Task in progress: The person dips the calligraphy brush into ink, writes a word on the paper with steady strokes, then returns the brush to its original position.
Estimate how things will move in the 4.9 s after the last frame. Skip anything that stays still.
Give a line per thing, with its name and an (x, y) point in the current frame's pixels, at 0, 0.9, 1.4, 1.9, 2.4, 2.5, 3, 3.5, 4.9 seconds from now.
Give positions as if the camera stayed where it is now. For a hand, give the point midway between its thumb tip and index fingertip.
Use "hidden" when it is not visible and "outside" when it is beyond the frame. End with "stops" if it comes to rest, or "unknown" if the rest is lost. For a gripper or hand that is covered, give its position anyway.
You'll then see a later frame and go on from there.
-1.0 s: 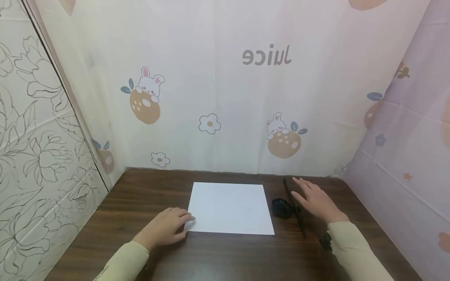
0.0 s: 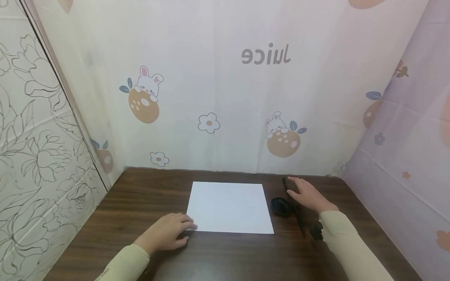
dark calligraphy brush: (294, 205) (294, 205) (294, 205) (294, 205) (294, 204) (294, 204) (293, 201) (293, 199) (296, 176)
right hand: (296, 185) (297, 187) (298, 189) (297, 191) (296, 192) (296, 192) (297, 189) (297, 185) (306, 164)

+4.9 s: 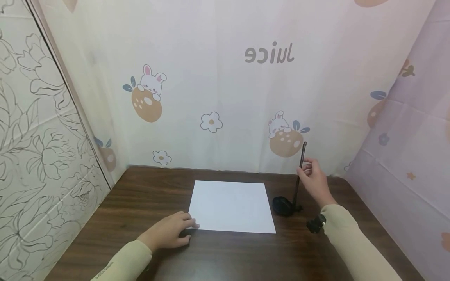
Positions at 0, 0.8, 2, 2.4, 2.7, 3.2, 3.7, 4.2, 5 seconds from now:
dark calligraphy brush: (299, 176) (299, 172) (296, 175) (299, 173) (302, 174) (306, 174) (308, 176) (310, 174) (312, 173)
right hand: (309, 164) (312, 162) (307, 166) (312, 163) (316, 163) (323, 163) (326, 165) (328, 164) (330, 163)

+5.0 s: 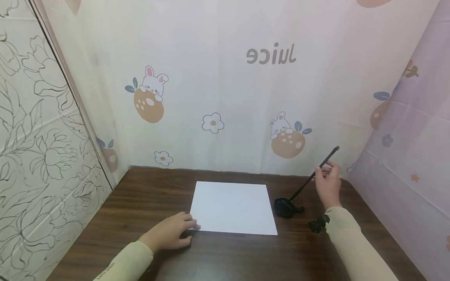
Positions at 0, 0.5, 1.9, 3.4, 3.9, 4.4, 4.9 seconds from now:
dark calligraphy brush: (314, 174) (315, 174) (307, 163) (257, 157) (237, 161) (221, 166) (214, 167)
right hand: (332, 164) (334, 164) (322, 153) (267, 148) (246, 152) (229, 157) (222, 161)

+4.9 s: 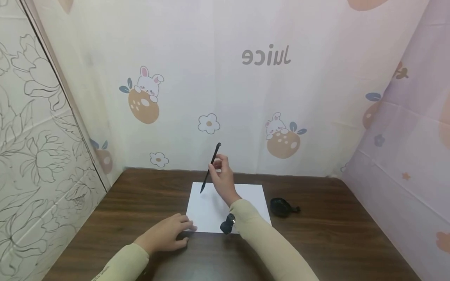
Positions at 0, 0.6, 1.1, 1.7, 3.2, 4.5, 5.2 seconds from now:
dark calligraphy brush: (210, 168) (205, 169) (203, 169) (202, 171) (202, 173) stops
right hand: (218, 161) (212, 162) (209, 163) (208, 164) (208, 166) stops

